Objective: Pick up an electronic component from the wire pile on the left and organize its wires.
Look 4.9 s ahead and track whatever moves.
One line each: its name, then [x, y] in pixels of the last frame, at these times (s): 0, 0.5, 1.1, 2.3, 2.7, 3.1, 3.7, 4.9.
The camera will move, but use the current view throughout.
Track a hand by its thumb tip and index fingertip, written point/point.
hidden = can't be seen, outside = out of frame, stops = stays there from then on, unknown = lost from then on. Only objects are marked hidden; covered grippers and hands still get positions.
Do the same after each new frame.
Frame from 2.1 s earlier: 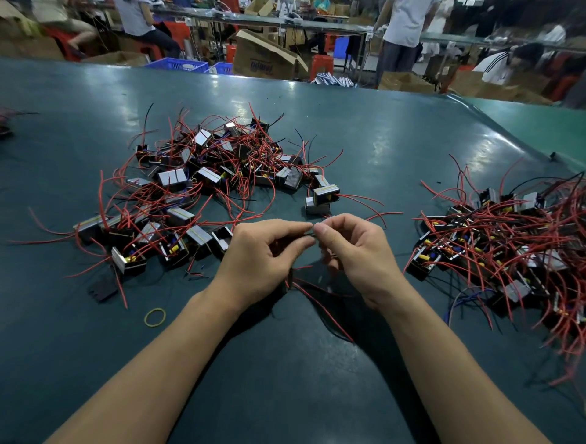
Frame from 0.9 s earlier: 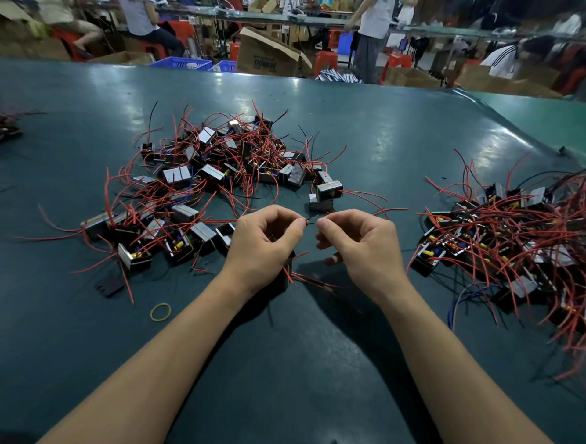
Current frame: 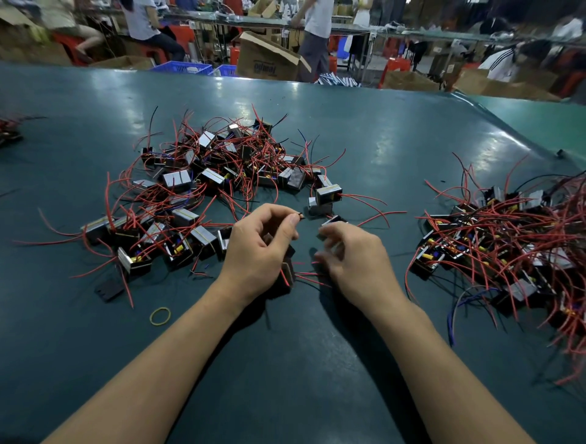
black electronic module with red wires: [282, 277] [285, 271] hidden [279, 286] [282, 282] [281, 284] hidden [283, 260]
left hand: [294, 217]/[298, 219] [300, 222]/[303, 223] [308, 236]/[311, 236] [307, 235]/[311, 239] [300, 226]/[304, 230] [303, 232]/[307, 234] [308, 232]/[313, 237] [318, 264]/[318, 257]
right hand: [318, 256]/[320, 237] [320, 222]/[321, 220] [317, 229]/[312, 233] [313, 227]/[322, 249] [317, 240]/[318, 220] [311, 239]/[313, 226] [322, 225]/[321, 245] [338, 224]/[336, 226]

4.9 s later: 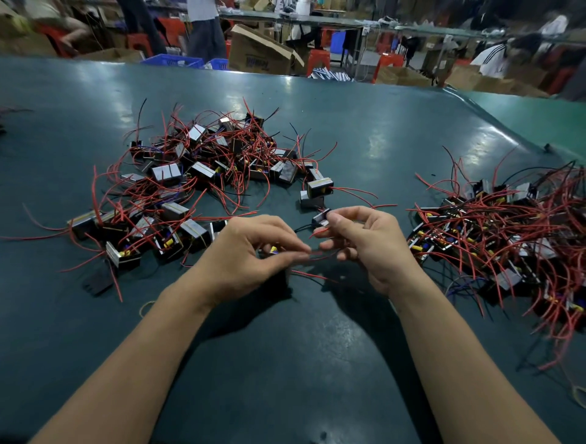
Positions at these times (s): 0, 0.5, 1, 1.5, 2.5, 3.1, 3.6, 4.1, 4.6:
left hand: [307, 255]/[308, 249] [300, 228]/[297, 227] [306, 234]/[306, 232] [305, 226]/[306, 227] [300, 229]/[305, 229] [301, 224]/[306, 225] [298, 229]/[304, 230] [305, 235]/[308, 234] [293, 220]/[298, 221]
right hand: [328, 216]/[326, 218] [327, 215]/[320, 221] [320, 226]/[315, 220] [319, 216]/[321, 212] [325, 230]/[311, 203] [309, 228]/[311, 195] [319, 221]/[314, 202] [319, 224]/[314, 237] [327, 220]/[323, 192]

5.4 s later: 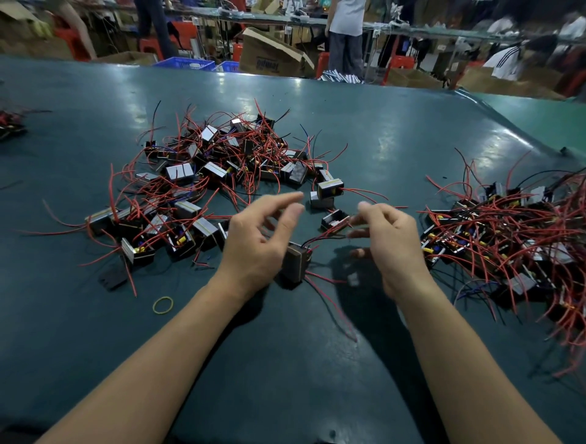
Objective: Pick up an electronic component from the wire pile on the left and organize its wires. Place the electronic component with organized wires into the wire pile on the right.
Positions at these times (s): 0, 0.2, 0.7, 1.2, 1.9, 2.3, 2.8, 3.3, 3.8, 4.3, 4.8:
black electronic module with red wires: [294, 264] [428, 245] stops
left hand: [296, 207]/[302, 197] [248, 183]/[263, 179] [212, 183]/[241, 183] [234, 185]/[257, 188] [257, 193]/[268, 197] [257, 195]/[268, 200] [248, 215]/[219, 194] [278, 220]/[262, 197] [270, 177]/[247, 136] [254, 179]/[242, 145] [256, 207]/[258, 172]
right hand: [360, 205]/[349, 220] [394, 171]/[373, 174] [256, 213]/[255, 206] [399, 210]/[399, 214] [328, 226]/[328, 208] [398, 214]/[388, 207] [353, 213]/[360, 185] [357, 215]/[362, 190] [354, 218]/[354, 195] [353, 217]/[349, 201] [346, 218]/[343, 207]

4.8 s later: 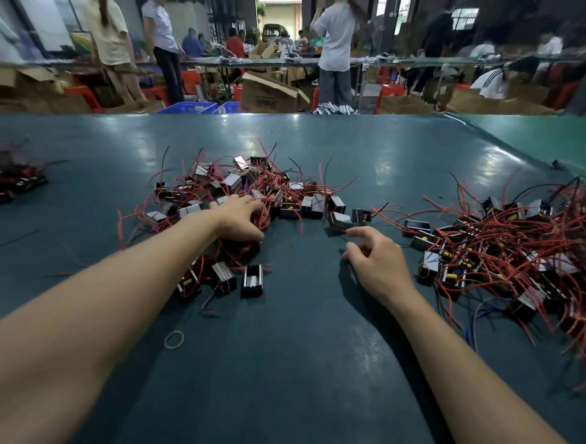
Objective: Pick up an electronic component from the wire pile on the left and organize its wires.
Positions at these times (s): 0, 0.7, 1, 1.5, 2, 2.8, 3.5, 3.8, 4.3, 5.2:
black electronic module with red wires: hidden hidden hidden hidden hidden [251, 215] [283, 219] [320, 245] [341, 243] [347, 271]
left hand: [261, 238]/[261, 205] [271, 188]/[264, 186] [271, 230]/[268, 227] [270, 237]/[267, 209] [267, 250]/[265, 214] [269, 225]/[240, 195] [286, 236]/[271, 197] [317, 258]/[313, 224] [290, 233]/[285, 209] [283, 236]/[301, 203]
right hand: [348, 244]/[343, 233] [350, 244]/[344, 236] [349, 245]/[343, 237] [349, 250]/[343, 242] [351, 249]/[344, 244] [352, 249]/[344, 243] [331, 237]/[327, 239] [332, 238]/[339, 229] [344, 238]/[345, 226] [340, 240]/[351, 215]

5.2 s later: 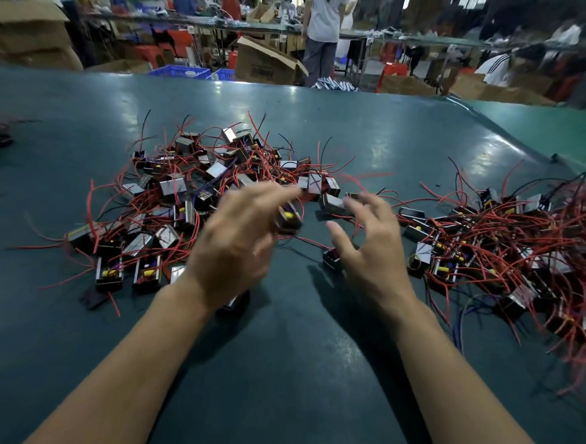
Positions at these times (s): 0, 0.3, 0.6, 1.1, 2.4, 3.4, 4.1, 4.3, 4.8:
black electronic module with red wires: [334, 259] [347, 246] [352, 269] [348, 283] [307, 278] [287, 298] [289, 303] [290, 305] [286, 300]
black electronic module with yellow part and red wires: [287, 217] [313, 285] [307, 292] [314, 293] [306, 322] [316, 318] [319, 311] stops
left hand: [267, 219]/[288, 184] [288, 279]/[323, 253] [318, 269]/[314, 258] [279, 255]/[303, 258] [305, 224]/[309, 229] [306, 223]/[305, 210] [310, 229]/[312, 231] [318, 230]/[317, 242] [309, 233]/[312, 237]
right hand: [329, 226]/[343, 200] [328, 240]/[324, 239] [347, 233]/[342, 217] [343, 237]/[336, 224] [324, 227]/[318, 226] [334, 231]/[330, 212] [315, 226]/[321, 221] [323, 222]/[330, 220] [322, 225]/[328, 220]

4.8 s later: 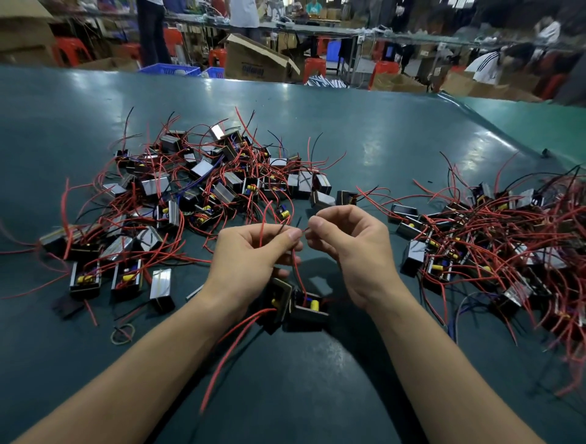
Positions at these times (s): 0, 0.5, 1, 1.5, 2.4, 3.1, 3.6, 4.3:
black electronic module with red wires: [274, 302] hidden hidden hidden [268, 282] [265, 277] [273, 264] [264, 270]
black electronic module with yellow part and red wires: [308, 310] [275, 312] [275, 311] [275, 309] [277, 299] [271, 317] [281, 296] [318, 285]
left hand: [297, 232]/[300, 236] [301, 233]/[305, 238] [282, 218]/[285, 230] [297, 235]/[308, 229] [274, 208]/[290, 214] [250, 193]/[287, 209] [263, 214]/[279, 208] [255, 223]/[265, 220]
right hand: [310, 223]/[316, 218] [306, 237]/[294, 224] [301, 227]/[300, 222] [308, 225]/[307, 222] [311, 223]/[310, 234] [272, 269]/[275, 248] [319, 230]/[315, 225] [349, 214]/[342, 211]

